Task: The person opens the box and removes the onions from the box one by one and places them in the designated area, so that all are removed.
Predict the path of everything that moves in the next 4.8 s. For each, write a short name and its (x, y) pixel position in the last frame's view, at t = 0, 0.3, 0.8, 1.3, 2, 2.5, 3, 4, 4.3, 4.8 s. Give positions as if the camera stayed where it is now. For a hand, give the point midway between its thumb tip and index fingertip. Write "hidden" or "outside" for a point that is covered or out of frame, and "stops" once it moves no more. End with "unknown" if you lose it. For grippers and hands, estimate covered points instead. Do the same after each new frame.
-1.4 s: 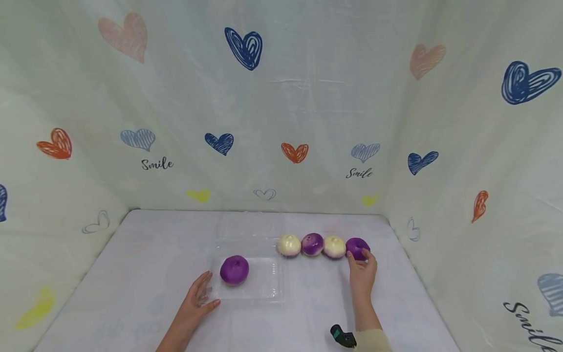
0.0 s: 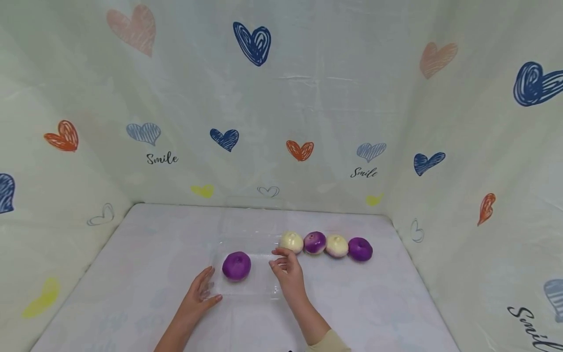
purple onion: (237, 266) (237, 266) (237, 266) (236, 266) (236, 265) (236, 268) (247, 262) (289, 241) (307, 235) (335, 233)
right hand: (270, 259) (255, 261) (239, 264) (232, 265) (231, 265) (232, 267) (244, 261) (289, 240) (307, 234) (336, 231)

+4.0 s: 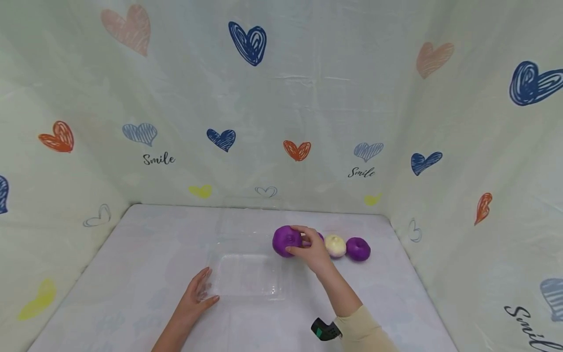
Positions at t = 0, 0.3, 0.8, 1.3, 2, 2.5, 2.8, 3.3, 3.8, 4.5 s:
purple onion: (287, 242) (304, 235) (333, 233) (355, 236) (378, 245) (385, 248) (385, 250) (387, 249) (386, 249) (382, 252)
right hand: (286, 240) (304, 234) (334, 231) (359, 234) (382, 241) (389, 244) (391, 245) (387, 249) stops

